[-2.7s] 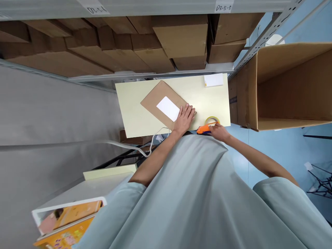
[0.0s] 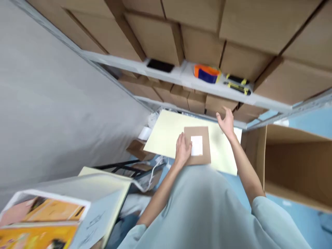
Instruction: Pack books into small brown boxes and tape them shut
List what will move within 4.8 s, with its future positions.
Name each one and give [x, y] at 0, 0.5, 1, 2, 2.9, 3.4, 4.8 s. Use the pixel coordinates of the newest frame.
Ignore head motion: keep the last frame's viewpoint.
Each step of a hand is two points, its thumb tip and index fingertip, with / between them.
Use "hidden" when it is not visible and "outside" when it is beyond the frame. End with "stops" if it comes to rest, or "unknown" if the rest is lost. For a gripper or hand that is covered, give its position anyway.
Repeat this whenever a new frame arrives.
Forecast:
left hand: [190, 142]/[185, 132] [191, 157]/[186, 151] [194, 158]/[187, 151] unknown
right hand: [218, 113]/[221, 106] [213, 163]/[211, 161] [206, 156]/[208, 151] [211, 149]/[215, 147] [206, 144]/[211, 141] [211, 144]/[214, 139] [209, 149]/[217, 150]

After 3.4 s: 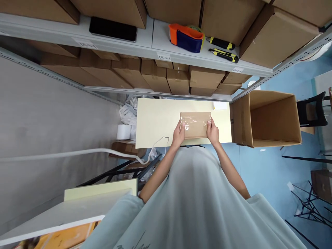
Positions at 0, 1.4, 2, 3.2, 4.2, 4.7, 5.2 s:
small taped brown box with white label: [196, 124] [196, 126] [204, 130] [274, 133] [270, 120] [255, 117] [244, 115]
right hand: [208, 120]/[209, 116] [205, 126]/[212, 125] [218, 136]/[222, 136] [281, 150]/[282, 143] [268, 128]/[267, 129] unknown

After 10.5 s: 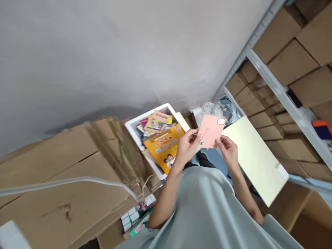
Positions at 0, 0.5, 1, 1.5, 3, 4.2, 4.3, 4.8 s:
small pink book: [211, 131] [249, 146] [279, 150] [287, 157] [292, 164] [292, 155] [290, 153] [291, 143]
left hand: [204, 135]/[202, 135] [257, 151]/[248, 149] [294, 156]/[282, 154] [295, 166]/[294, 164] [305, 165]/[293, 161] [295, 151]/[287, 149] [296, 150]/[287, 149] [295, 146]/[293, 145]
right hand: [217, 140]/[215, 137] [262, 153]/[255, 149] [296, 159]/[287, 155] [299, 162]/[289, 159] [304, 169]/[298, 165] [307, 158]/[298, 156] [304, 155]/[296, 153] [297, 145]/[293, 144]

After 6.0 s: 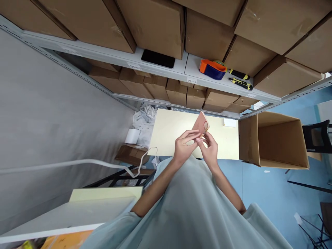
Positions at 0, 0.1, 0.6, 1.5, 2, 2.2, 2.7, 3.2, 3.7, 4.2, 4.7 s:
small pink book: [200, 126] [201, 127] [200, 130] [200, 132] [198, 135] [199, 132] [198, 132] [196, 135] [185, 131] [168, 129] [163, 118]
left hand: [202, 138]/[202, 134] [202, 139]/[202, 134] [194, 132]/[193, 133] [191, 132]/[191, 130] [186, 134]/[189, 136] [189, 134]/[187, 129] [189, 133]/[189, 131] [185, 130]/[188, 130] [178, 137]/[179, 135] [155, 129]/[156, 127] [155, 128]/[155, 123]
right hand: [198, 137]/[199, 131] [202, 134]/[200, 133] [209, 131]/[208, 127] [205, 135]/[202, 133] [207, 136]/[203, 134] [207, 135]/[207, 129] [208, 135]/[205, 134] [207, 134]/[200, 136] [183, 135]/[182, 132] [165, 132]/[169, 131] [162, 124]/[166, 125]

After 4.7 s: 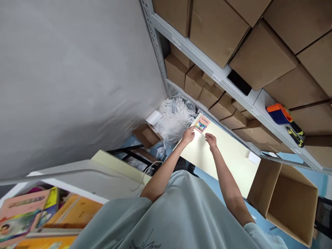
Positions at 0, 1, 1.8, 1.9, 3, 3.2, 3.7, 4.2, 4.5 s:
folding brown carton with torn face and white label: hidden hidden hidden hidden outside outside [273, 204] [260, 177] [258, 178]
left hand: [196, 133]/[197, 128] outside outside outside outside outside/[181, 239] [227, 176]/[221, 165] [226, 155]/[227, 148] [227, 153]/[227, 152]
right hand: [205, 134]/[206, 134] outside outside outside outside/[236, 224] [262, 215]/[261, 195] [273, 191]/[270, 184] [255, 184]/[253, 182] [256, 184]/[252, 178]

